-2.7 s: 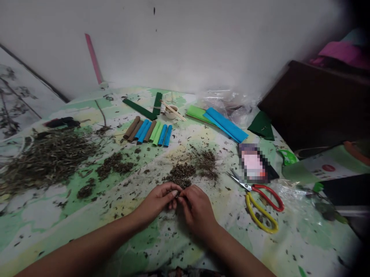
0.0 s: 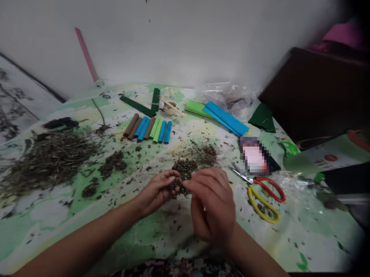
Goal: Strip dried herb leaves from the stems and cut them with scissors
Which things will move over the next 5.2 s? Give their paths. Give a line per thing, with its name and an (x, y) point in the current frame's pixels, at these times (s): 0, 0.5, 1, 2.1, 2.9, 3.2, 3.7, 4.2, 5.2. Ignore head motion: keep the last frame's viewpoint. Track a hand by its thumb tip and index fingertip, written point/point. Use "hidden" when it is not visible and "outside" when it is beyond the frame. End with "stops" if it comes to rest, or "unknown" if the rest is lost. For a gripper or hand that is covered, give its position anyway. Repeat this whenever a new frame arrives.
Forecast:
small bunch of dried herb sprigs: (175, 185) (175, 184) (174, 186) (175, 185) (169, 187) (169, 183) (168, 184) (167, 183) (168, 187)
left hand: (176, 179)/(177, 175) (175, 180)/(175, 178) (176, 182)/(175, 182) (175, 180)/(175, 183) (174, 181)/(173, 182) (177, 185)/(175, 187) (177, 184)/(174, 187) (176, 185)/(174, 188) (177, 189)/(175, 193)
right hand: (192, 197)/(185, 186) (180, 186)/(177, 183) (182, 184)/(181, 191) (183, 184)/(183, 187) (190, 179)/(187, 185) (181, 185)/(180, 187) (180, 186)/(179, 190) (179, 186)/(179, 188) (182, 188)/(182, 193)

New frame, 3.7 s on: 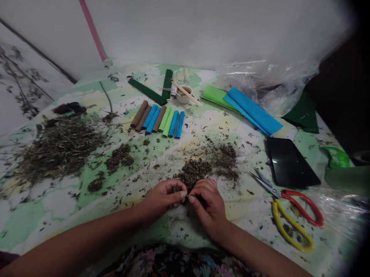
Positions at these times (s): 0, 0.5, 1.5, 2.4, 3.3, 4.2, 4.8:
small bunch of dried herb sprigs: (177, 191) (177, 190) (178, 194) (179, 200) (179, 193) stops
right hand: (192, 197)/(191, 201) (191, 197)/(191, 199) (194, 201)/(194, 207) (184, 205)/(186, 202) (193, 193)/(192, 199) (198, 192)/(195, 199) (195, 194)/(194, 200)

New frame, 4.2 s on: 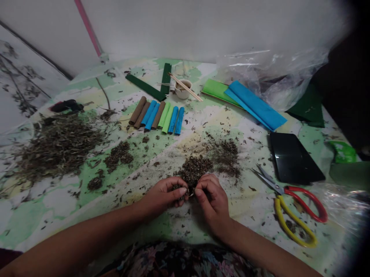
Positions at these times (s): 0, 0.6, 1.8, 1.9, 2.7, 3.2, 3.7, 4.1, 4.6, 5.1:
left hand: (187, 190)/(186, 191) (188, 195)/(186, 194) (190, 200)/(186, 200) (190, 200)/(187, 200) (184, 193)/(192, 185) (189, 193)/(194, 186) (190, 200)/(191, 187) (189, 212)/(195, 189) (189, 198)/(192, 186) (184, 184)/(190, 180)
right hand: (199, 189)/(196, 196) (196, 191)/(195, 197) (192, 196)/(187, 188) (192, 196)/(186, 190) (192, 193)/(187, 188) (199, 189)/(196, 198) (196, 190)/(189, 188) (190, 197)/(185, 201) (202, 189)/(197, 196) (191, 197)/(186, 188)

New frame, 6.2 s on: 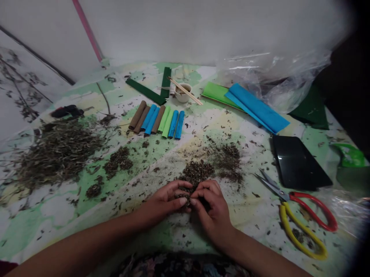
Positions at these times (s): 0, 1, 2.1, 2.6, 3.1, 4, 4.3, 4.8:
left hand: (187, 198)/(192, 186) (188, 204)/(192, 188) (188, 204)/(190, 202) (189, 202)/(189, 199) (188, 201)/(187, 200) (189, 201)/(186, 202) (190, 201)/(183, 207) (187, 194)/(186, 191)
right hand: (195, 197)/(193, 201) (198, 198)/(196, 203) (196, 200)/(191, 192) (195, 200)/(188, 201) (198, 198)/(194, 201) (196, 203)/(193, 200) (194, 206)/(193, 208) (192, 201)/(192, 198)

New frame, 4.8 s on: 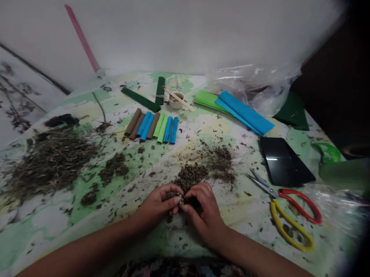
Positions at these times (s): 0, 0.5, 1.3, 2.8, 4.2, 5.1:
left hand: (181, 197)/(180, 194) (182, 199)/(183, 190) (182, 202)/(183, 191) (182, 205)/(184, 192) (184, 207)/(185, 195) (181, 211)/(187, 195)
right hand: (186, 203)/(186, 200) (190, 201)/(189, 210) (188, 204)/(184, 201) (192, 199)/(191, 209) (186, 205)/(187, 212) (187, 204)/(181, 199)

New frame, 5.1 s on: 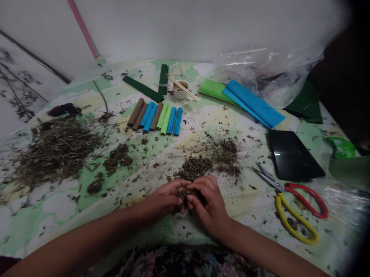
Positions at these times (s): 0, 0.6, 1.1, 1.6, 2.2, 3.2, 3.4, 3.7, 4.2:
left hand: (186, 202)/(192, 187) (187, 193)/(189, 194) (187, 193)/(187, 194) (187, 191)/(187, 194) (188, 194)/(187, 194) (188, 193)/(186, 195) (187, 193)/(186, 195) (188, 195)/(186, 195) (189, 197)/(187, 198)
right hand: (192, 196)/(186, 190) (193, 193)/(193, 197) (197, 192)/(193, 199) (195, 193)/(192, 197) (195, 194)/(193, 198) (194, 195)/(191, 199) (195, 194)/(192, 199) (194, 194)/(191, 198) (194, 195)/(192, 202)

